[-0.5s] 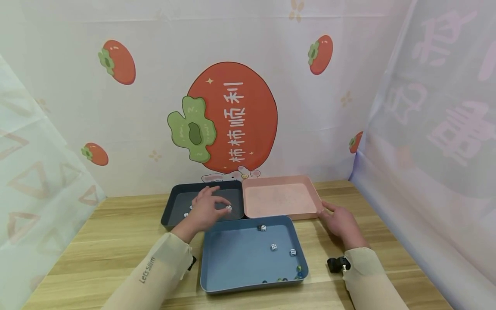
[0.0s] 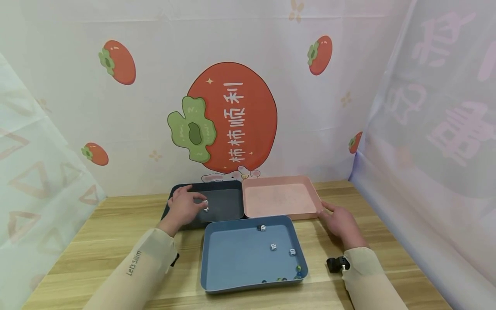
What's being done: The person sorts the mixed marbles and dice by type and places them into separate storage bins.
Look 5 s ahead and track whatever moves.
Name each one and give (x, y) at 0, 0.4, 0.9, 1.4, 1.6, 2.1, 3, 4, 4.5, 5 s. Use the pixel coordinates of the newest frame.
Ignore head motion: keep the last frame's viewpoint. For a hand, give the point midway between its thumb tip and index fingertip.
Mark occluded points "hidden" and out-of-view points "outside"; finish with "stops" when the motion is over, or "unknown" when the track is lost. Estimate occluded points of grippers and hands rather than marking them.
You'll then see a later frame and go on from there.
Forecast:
white die: (205, 203) (197, 202) (196, 202) (197, 210) stops
left hand: (205, 204) (196, 203) (196, 202) (194, 199) (199, 199) (226, 200) (257, 227) (259, 232) stops

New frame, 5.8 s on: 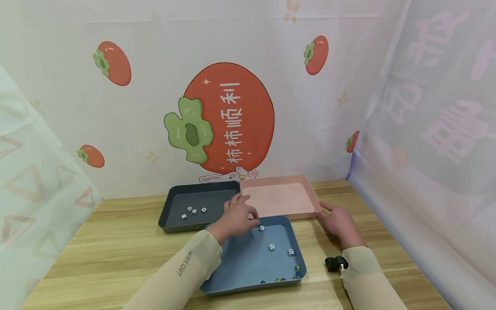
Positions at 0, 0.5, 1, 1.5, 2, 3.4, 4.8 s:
dark glass marble: (252, 217) (245, 202) stops
left hand: (258, 224) (251, 206) (250, 204) (242, 192) (245, 196) (272, 249) (275, 251)

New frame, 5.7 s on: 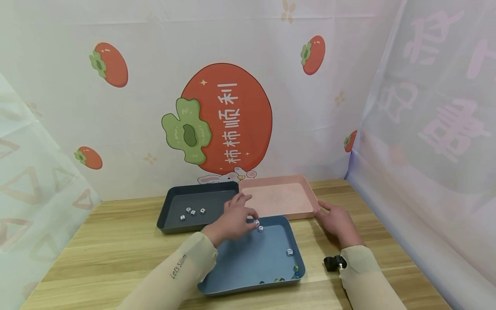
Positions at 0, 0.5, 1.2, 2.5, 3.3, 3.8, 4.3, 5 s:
white die: (257, 222) (234, 203) (206, 197) (184, 201) stops
left hand: (258, 226) (235, 205) (206, 197) (194, 193) (218, 187) (251, 198) (263, 223) (258, 232)

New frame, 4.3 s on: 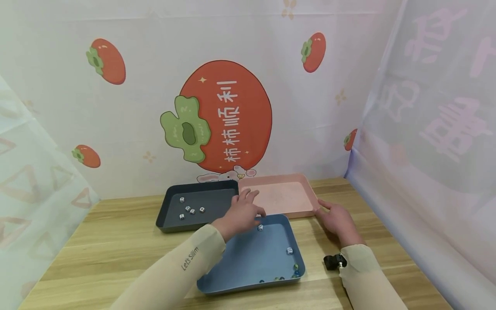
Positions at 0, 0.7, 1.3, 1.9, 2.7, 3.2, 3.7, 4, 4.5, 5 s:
white die: (260, 226) (258, 230) (254, 237) (254, 238) (260, 231) (231, 207) (215, 201) (215, 199) (216, 211) (216, 211)
left hand: (262, 222) (258, 231) (256, 241) (255, 243) (261, 236) (232, 211) (216, 204) (215, 202) (220, 197) (233, 197)

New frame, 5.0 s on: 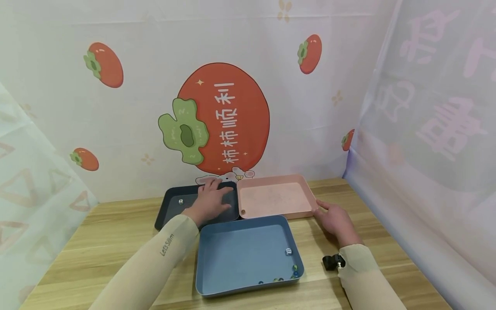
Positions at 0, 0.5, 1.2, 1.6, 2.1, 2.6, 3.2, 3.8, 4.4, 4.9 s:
white die: (288, 251) (288, 251) (288, 251) (288, 251) (281, 250) (275, 250) (272, 248) (263, 236) (234, 208) (207, 193)
left hand: (231, 198) (272, 220) (289, 254) (289, 255) (282, 254) (274, 255) (272, 251) (263, 241) (233, 211) (207, 194)

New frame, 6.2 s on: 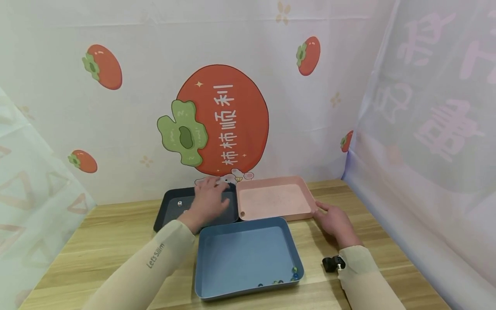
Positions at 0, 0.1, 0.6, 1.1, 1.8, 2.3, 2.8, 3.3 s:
green glass marble: (274, 282) (274, 282) (274, 282) (274, 282) (274, 282) (276, 279) (280, 275) (277, 258)
left hand: (229, 196) (244, 212) (263, 280) (266, 285) (274, 287) (277, 285) (282, 284) (278, 264)

